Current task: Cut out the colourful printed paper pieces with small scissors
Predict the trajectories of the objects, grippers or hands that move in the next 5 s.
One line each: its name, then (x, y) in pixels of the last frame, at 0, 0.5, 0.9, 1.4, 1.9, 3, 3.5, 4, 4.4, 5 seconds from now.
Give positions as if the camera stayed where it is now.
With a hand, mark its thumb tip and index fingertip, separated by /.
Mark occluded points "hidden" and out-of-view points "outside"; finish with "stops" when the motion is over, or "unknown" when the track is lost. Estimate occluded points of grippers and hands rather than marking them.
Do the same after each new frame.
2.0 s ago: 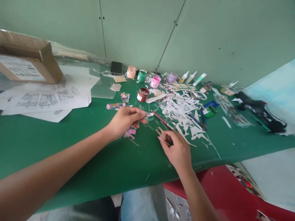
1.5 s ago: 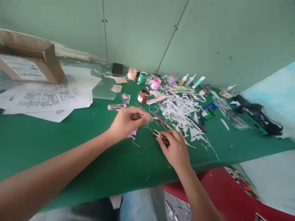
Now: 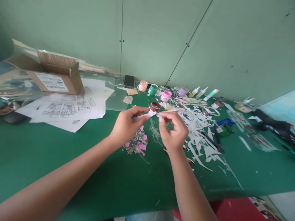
tapered paper cutout with white back: (145, 116) (147, 120) (145, 122) (149, 119) (145, 123) (140, 121) (141, 128) hidden hidden hidden
left hand: (150, 118)/(150, 112) (151, 121)/(150, 125) (148, 123)/(149, 124) (152, 121)/(148, 126) (150, 123)/(150, 125) (144, 116)/(147, 115) (145, 131)/(151, 128) (156, 130)/(157, 126) (153, 122)/(152, 123) (148, 121)/(149, 114)
right hand: (160, 118)/(156, 115) (156, 120)/(150, 117) (155, 120)/(150, 122) (161, 119)/(156, 119) (155, 120)/(150, 121) (179, 118)/(180, 114) (182, 112)/(179, 114) (171, 114)/(166, 116) (159, 116)/(158, 118) (156, 117)/(156, 119)

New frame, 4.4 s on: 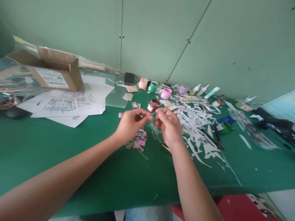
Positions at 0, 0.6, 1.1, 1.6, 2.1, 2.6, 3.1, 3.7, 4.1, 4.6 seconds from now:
small metal scissors: (166, 147) (166, 147) (166, 147) (166, 147) (166, 147) (166, 147) (166, 147) (176, 157) stops
colourful paper cutout with round pink end: hidden hidden hidden hidden (137, 117) (138, 118) (141, 105) (160, 144) (161, 142) (163, 146)
left hand: (152, 117)/(151, 118) (148, 116)/(148, 110) (152, 118)/(151, 119) (149, 118)/(146, 120) (129, 113)/(133, 111) (134, 117)/(135, 118) (139, 110)/(141, 107) (155, 142)/(159, 143) (157, 138)/(160, 140) (159, 141)/(161, 143)
right hand: (158, 111)/(157, 113) (155, 112)/(155, 115) (152, 114)/(153, 116) (153, 113)/(153, 117) (192, 112)/(195, 117) (200, 116)/(199, 122) (200, 124)/(197, 129) (183, 158)/(177, 154) stops

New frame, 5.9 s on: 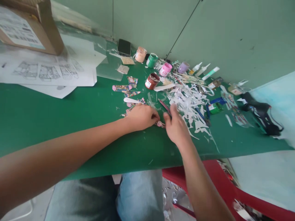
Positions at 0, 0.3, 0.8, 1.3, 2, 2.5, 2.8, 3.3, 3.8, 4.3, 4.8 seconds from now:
small metal scissors: (168, 120) (168, 119) (171, 125) (175, 126) (170, 123) (173, 126) stops
colourful paper cutout with round pink end: (159, 123) (160, 120) (161, 118) (167, 117) (164, 104) (155, 107) (153, 112) (154, 115) stops
left hand: (155, 119)/(157, 121) (155, 120)/(157, 121) (157, 117)/(156, 119) (162, 116)/(160, 119) (166, 111)/(164, 103) (157, 108)/(157, 105) (153, 113)/(152, 113) (152, 116)/(154, 115) (153, 117)/(155, 117) stops

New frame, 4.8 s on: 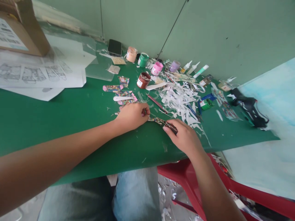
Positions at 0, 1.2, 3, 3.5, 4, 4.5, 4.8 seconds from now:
small metal scissors: (166, 125) (167, 125) (169, 128) (164, 123) (149, 93) (149, 89) (156, 88)
colourful paper cutout with round pink end: (147, 116) (147, 117) (147, 118) (147, 115) (134, 92) (131, 83) (133, 87)
left hand: (145, 116)/(147, 116) (146, 116)/(147, 117) (146, 117)/(147, 117) (147, 115)/(148, 114) (132, 93)/(132, 98) (131, 85)/(128, 93) (137, 83)/(136, 92)
right hand: (165, 127)/(165, 124) (166, 128)/(166, 124) (197, 103)/(200, 121) (163, 125)/(164, 125) (152, 94)/(151, 97) (148, 91)/(151, 97) (151, 87)/(155, 96)

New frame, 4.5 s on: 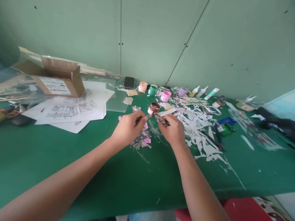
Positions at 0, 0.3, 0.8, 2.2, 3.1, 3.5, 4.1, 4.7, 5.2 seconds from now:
small metal scissors: (162, 120) (169, 119) (169, 120) (149, 130) (149, 130) (155, 127) (160, 125) stops
tapered paper cutout with white back: (138, 131) (138, 131) (138, 131) (138, 131) (138, 130) (143, 127) (146, 125) stops
colourful paper cutout with round pink end: (146, 117) (148, 122) (138, 117) hidden hidden hidden hidden hidden hidden
left hand: (146, 119)/(143, 126) (151, 119)/(150, 126) (143, 119)/(141, 119) (135, 132)/(134, 131) (133, 133)/(135, 129) (142, 122)/(142, 120) (142, 120)/(141, 118) (138, 120)/(139, 122) (141, 116)/(140, 118)
right hand: (161, 121)/(164, 126) (163, 118)/(168, 125) (162, 120)/(167, 126) (146, 131)/(144, 128) (146, 132)/(143, 126) (148, 128)/(151, 132) (153, 126)/(155, 131) stops

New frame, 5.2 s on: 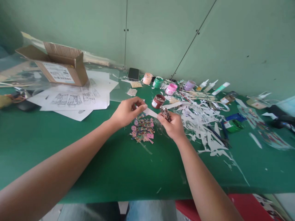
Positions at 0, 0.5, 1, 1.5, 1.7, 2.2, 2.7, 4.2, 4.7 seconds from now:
small metal scissors: (165, 114) (165, 114) (166, 114) (167, 114) (166, 115) (166, 116) (166, 115) (156, 125) (160, 119)
tapered paper cutout with white back: (151, 113) (151, 113) (151, 111) (157, 117) (158, 117) (158, 116) (156, 115) hidden hidden
left hand: (145, 106)/(143, 108) (141, 111)/(143, 112) (143, 111)/(145, 106) (152, 116)/(153, 113) (153, 116)/(154, 114) (153, 114)/(152, 117) (144, 111)/(146, 114) (135, 117)/(138, 116) (145, 129)/(147, 125)
right hand: (158, 115)/(160, 121) (157, 115)/(160, 121) (159, 115)/(160, 121) (158, 116)/(155, 116) (160, 116)/(157, 116) (161, 117)/(157, 116) (159, 116)/(159, 116) (150, 127)/(149, 126) (160, 122)/(157, 123)

